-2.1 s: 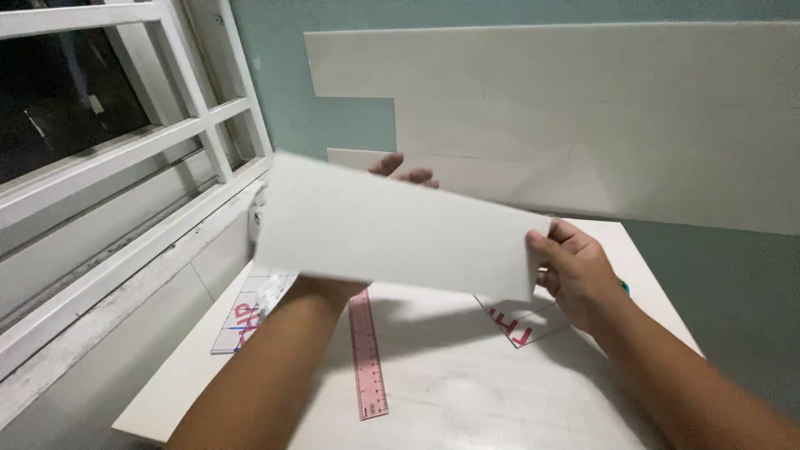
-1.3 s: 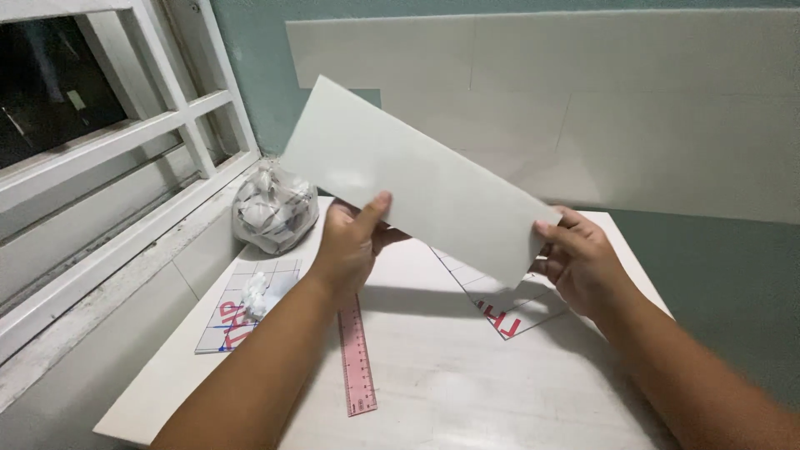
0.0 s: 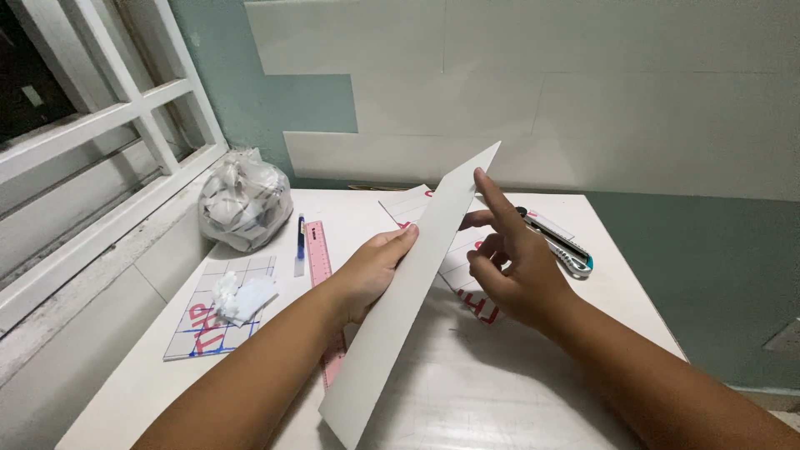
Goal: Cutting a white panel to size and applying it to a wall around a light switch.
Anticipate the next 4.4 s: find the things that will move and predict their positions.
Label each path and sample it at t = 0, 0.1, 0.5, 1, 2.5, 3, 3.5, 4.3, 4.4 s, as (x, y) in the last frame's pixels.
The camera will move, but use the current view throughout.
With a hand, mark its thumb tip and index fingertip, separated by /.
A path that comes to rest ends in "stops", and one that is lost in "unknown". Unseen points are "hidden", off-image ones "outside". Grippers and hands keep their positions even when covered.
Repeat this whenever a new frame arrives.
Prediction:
white rectangular panel: (409, 285) (408, 285) (406, 273) (373, 277) (344, 247) (337, 245) (340, 247) (355, 227) (358, 227)
white rectangular panel: (458, 250) (458, 250) (458, 250) (458, 250) (450, 244) (468, 159) (498, 134) (475, 133) (453, 153)
left hand: (413, 227)/(433, 249) (414, 225)/(435, 248) (418, 229)/(434, 258) (419, 254)/(406, 271) (339, 209)/(378, 215) (343, 221)/(363, 214) (339, 220)/(362, 213) (311, 187)/(330, 210) (310, 183)/(331, 208)
right hand: (481, 257)/(484, 172) (478, 259)/(481, 172) (468, 278)/(462, 187) (453, 285)/(414, 225) (446, 287)/(491, 240) (493, 210)/(500, 210) (500, 196)/(505, 194) (484, 213)/(491, 210) (478, 218)/(483, 216)

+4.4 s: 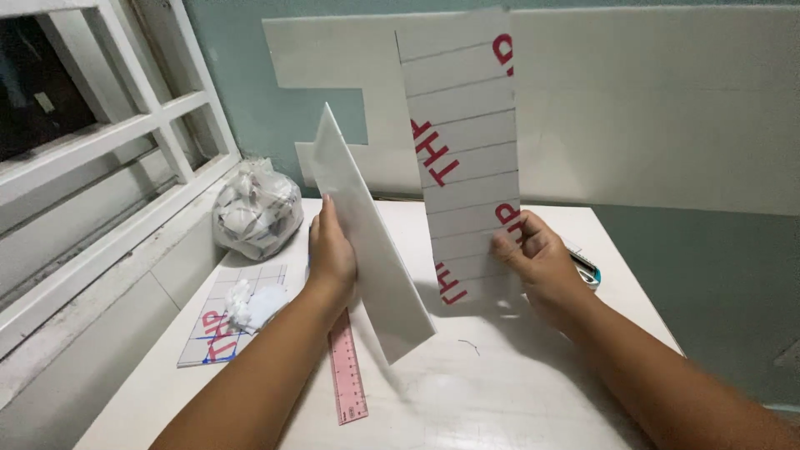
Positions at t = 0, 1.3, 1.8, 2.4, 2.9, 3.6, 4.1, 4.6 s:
white rectangular panel: (369, 235) (405, 266) (427, 315) (424, 291) (411, 236) (388, 207) (366, 210) (354, 176)
white rectangular panel: (462, 165) (462, 247) (514, 310) (496, 293) (479, 212) (539, 213) (484, 212) (492, 160)
left hand: (324, 193)/(342, 217) (403, 220)/(390, 212) (452, 282)/(448, 249) (437, 252)/(427, 224) (403, 203)/(383, 179) (388, 191)/(365, 170) (345, 173)/(330, 184) (350, 185)/(330, 194)
right hand: (486, 228)/(491, 226) (463, 256)/(460, 263) (565, 199)/(544, 214) (561, 193)/(521, 222) (495, 239)/(492, 232) (587, 208)/(501, 229) (521, 229)/(513, 204) (526, 209)/(525, 198)

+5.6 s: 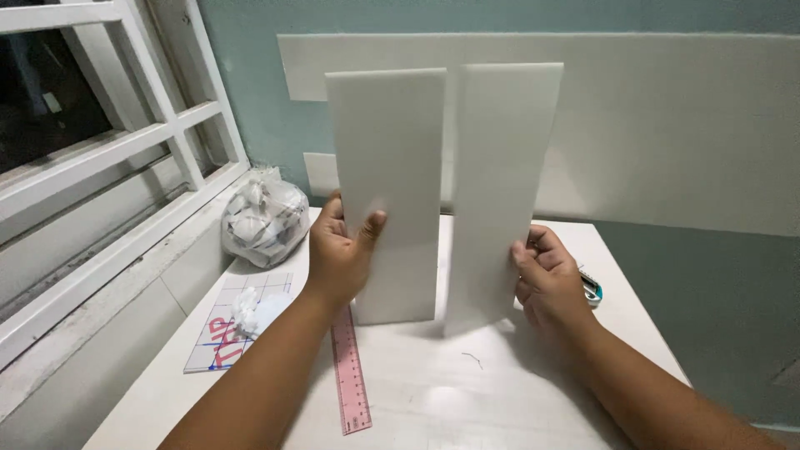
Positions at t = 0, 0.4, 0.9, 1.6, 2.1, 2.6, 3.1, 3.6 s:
white rectangular panel: (390, 202) (391, 207) (398, 209) (399, 211) (400, 212) (399, 214) (398, 212) (391, 219)
white rectangular panel: (498, 202) (522, 201) (503, 206) (498, 210) (503, 209) (500, 211) (495, 211) (503, 329)
left hand: (392, 201)/(374, 208) (391, 202)/(379, 219) (384, 218)/(377, 198) (386, 219)/(384, 200) (386, 219)/(383, 200) (391, 220)/(387, 201) (387, 215)/(344, 204) (359, 209)/(359, 203)
right hand: (516, 248)/(514, 238) (534, 233)/(529, 225) (519, 244)/(520, 238) (516, 245)/(515, 242) (516, 245)/(518, 237) (514, 248)/(515, 244) (514, 242)/(512, 241) (493, 259)/(488, 269)

